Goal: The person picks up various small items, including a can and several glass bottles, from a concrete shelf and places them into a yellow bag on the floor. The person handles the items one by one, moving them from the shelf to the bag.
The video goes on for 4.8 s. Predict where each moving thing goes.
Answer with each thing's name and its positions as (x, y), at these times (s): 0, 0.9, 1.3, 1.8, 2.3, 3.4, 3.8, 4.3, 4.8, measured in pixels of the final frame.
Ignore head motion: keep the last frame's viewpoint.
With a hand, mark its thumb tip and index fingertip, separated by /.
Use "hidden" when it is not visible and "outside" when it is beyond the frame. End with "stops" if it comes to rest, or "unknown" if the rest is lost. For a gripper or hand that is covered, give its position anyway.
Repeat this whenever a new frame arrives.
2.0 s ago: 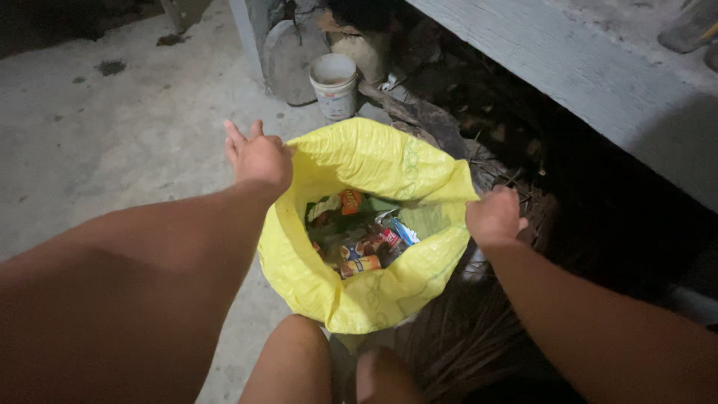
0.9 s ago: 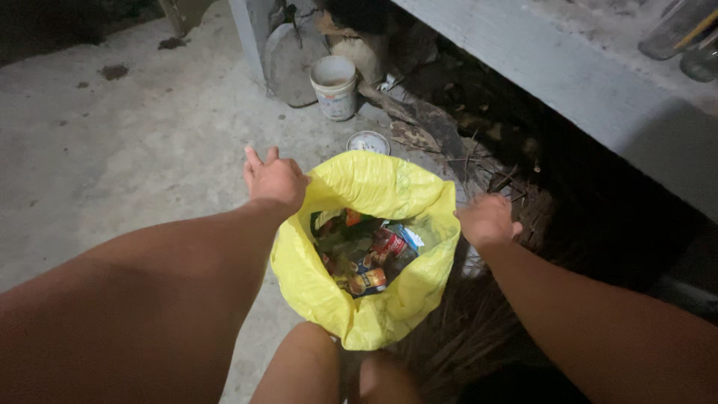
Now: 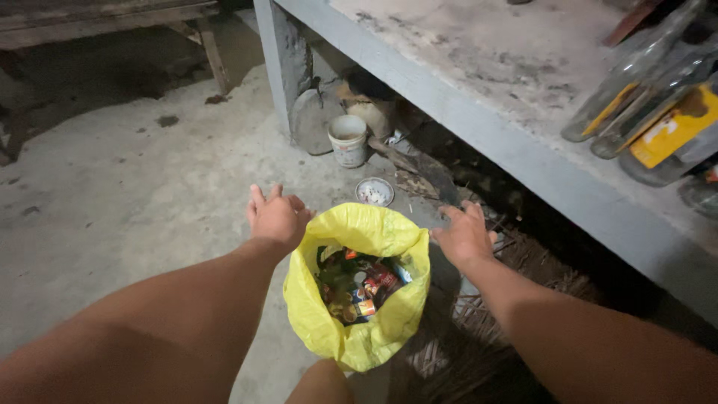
left hand: (309, 215)/(304, 210) (335, 202)/(327, 196) (362, 176)/(355, 170) (381, 160)/(376, 155) (378, 170)/(371, 164) (445, 141)/(439, 133) (477, 127)/(468, 115) (528, 113)/(520, 93) (559, 83)/(553, 61)
right hand: (432, 235)/(442, 209) (467, 222)/(476, 190) (467, 207)/(477, 180) (477, 202)/(490, 176) (487, 207)/(495, 180) (543, 200)/(561, 174) (564, 189)/(584, 164) (610, 168)/(635, 144) (638, 103)/(667, 70)

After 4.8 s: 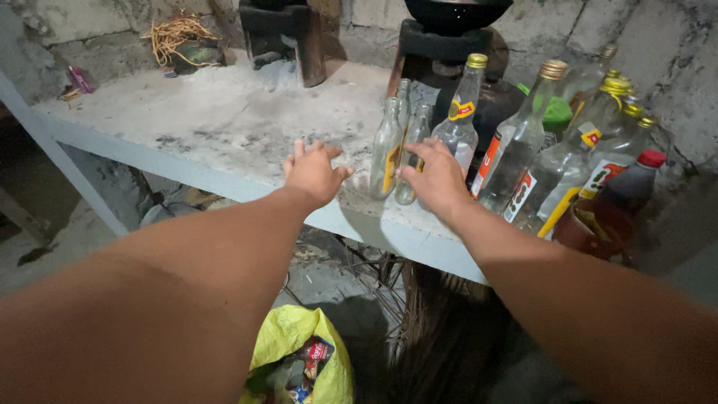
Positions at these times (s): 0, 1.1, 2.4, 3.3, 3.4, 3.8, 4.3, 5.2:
small clear glass bottle with yellow label: (385, 154) (385, 154) (390, 158) (341, 176) (333, 185) (323, 237) (317, 272) (314, 318)
left hand: (347, 172)/(339, 153) (342, 145)/(330, 115) (323, 157)/(315, 132) (283, 203)/(269, 176) (278, 214)/(262, 188) (267, 252)/(252, 223) (262, 277)/(246, 249) (250, 318)/(229, 285)
right hand: (401, 174)/(408, 145) (395, 121)/(407, 99) (390, 125)/(411, 119) (337, 134)/(360, 121) (329, 143)/(352, 130) (316, 197)/(337, 184) (309, 238)/(328, 221) (306, 290)/(320, 271)

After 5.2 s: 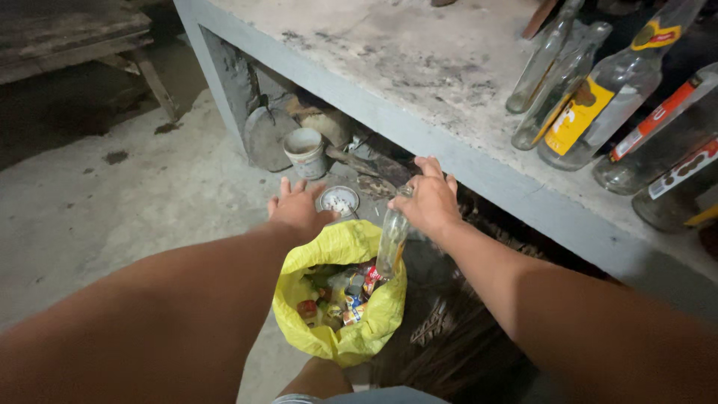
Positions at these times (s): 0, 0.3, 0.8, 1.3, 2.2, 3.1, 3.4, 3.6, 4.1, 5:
yellow woven bag: (340, 293) (340, 293) (340, 293) (340, 293) (340, 293) (345, 270) (350, 258) (350, 255) (349, 263) (359, 261)
small clear glass bottle with yellow label: (394, 236) (387, 242) (381, 253) (379, 264) (372, 268) (372, 253) (369, 245) (366, 260) stops
left hand: (336, 217)/(322, 184) (330, 224)/(314, 186) (325, 238)/(312, 206) (322, 250)/(311, 220) (313, 258)/(292, 226) (304, 237)/(301, 237) (313, 208)/(307, 205) (312, 203)/(307, 200) (305, 219)/(302, 215) (324, 210)/(299, 169)
right hand: (392, 207)/(409, 194) (388, 217)/(402, 201) (379, 232)/(388, 214) (378, 246)/(388, 231) (370, 254)/(374, 239) (371, 240)/(372, 225) (367, 232)/(370, 216) (370, 224)/(373, 206) (378, 225)/(382, 206) (386, 202)/(394, 175)

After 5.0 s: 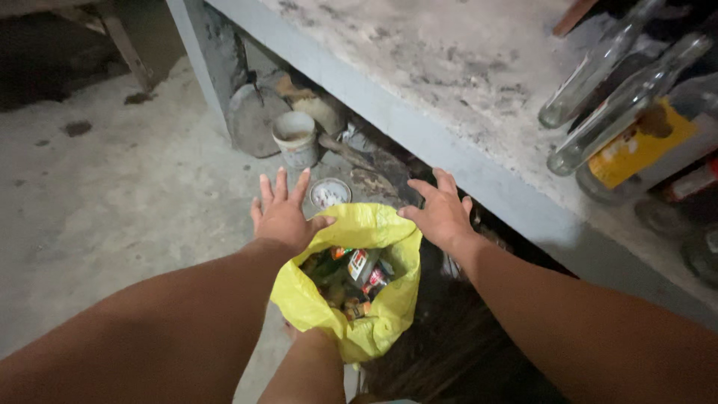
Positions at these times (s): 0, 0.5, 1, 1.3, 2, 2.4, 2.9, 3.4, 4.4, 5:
small clear glass bottle with yellow label: (611, 118) (611, 118) (611, 118) (611, 118) (611, 118) (611, 118) (611, 118) (611, 118) (611, 118) (590, 129)
left hand: (333, 222)/(305, 171) (363, 191)/(332, 124) (396, 159)/(365, 84) (418, 147)/(388, 69) (479, 135)/(460, 52) (515, 134)/(503, 49) (563, 119)/(554, 32) (595, 98)/(586, 12) (619, 82)/outside (615, 80)/outside
right hand: (402, 216)/(412, 184) (410, 195)/(424, 159) (436, 173)/(455, 135) (459, 159)/(478, 125) (524, 137)/(549, 105) (558, 131)/(587, 99) (617, 111)/(647, 76) (659, 86)/(687, 48) (666, 73)/(700, 52) (668, 67)/(700, 46)

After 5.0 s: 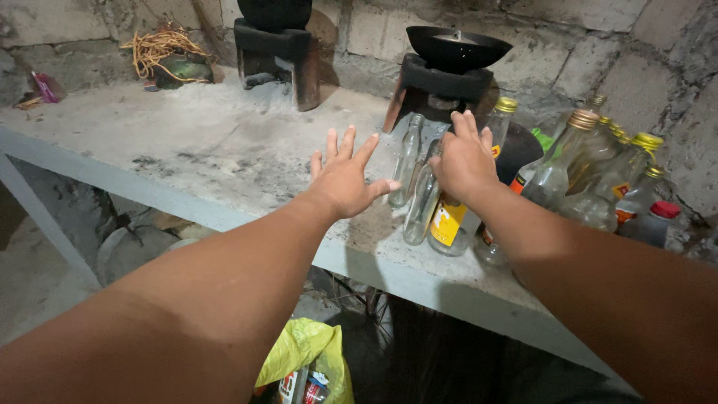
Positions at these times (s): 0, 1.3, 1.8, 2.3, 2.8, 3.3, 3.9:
small clear glass bottle with yellow label: (422, 201) (377, 247) (346, 289) (323, 322) (302, 354) (295, 372) (292, 387)
left hand: (396, 187)/(375, 135) (380, 211)/(362, 161) (356, 228)/(353, 194) (335, 247)/(329, 226) (317, 280)/(312, 255) (307, 303)/(301, 280) (295, 333)/(285, 312)
right hand: (433, 163)/(445, 147) (386, 181)/(390, 170) (355, 212)/(355, 207) (334, 239)/(330, 233) (316, 271)/(314, 269) (306, 293)/(305, 293) (299, 327)/(298, 325)

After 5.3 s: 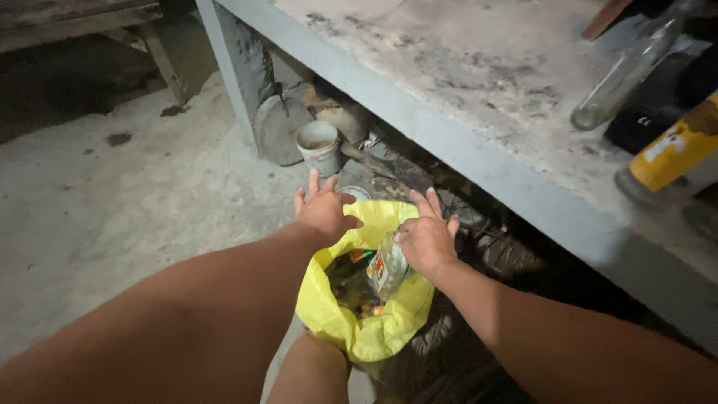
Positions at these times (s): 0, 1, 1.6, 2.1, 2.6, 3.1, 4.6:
small clear glass bottle with yellow label: (387, 268) (365, 304) (365, 304) (365, 304) (365, 304) (365, 304) hidden
left hand: (359, 228)/(354, 201) (357, 235)/(352, 210) (385, 203)/(378, 153) (410, 172)/(402, 103) (439, 154)/(430, 71) (475, 132)/(471, 44) (553, 84)/(561, 1)
right hand: (400, 241)/(398, 237) (395, 233)/(395, 235) (429, 204)/(440, 177) (453, 174)/(467, 140) (476, 144)/(496, 105) (511, 125)/(534, 82) (596, 64)/(630, 28)

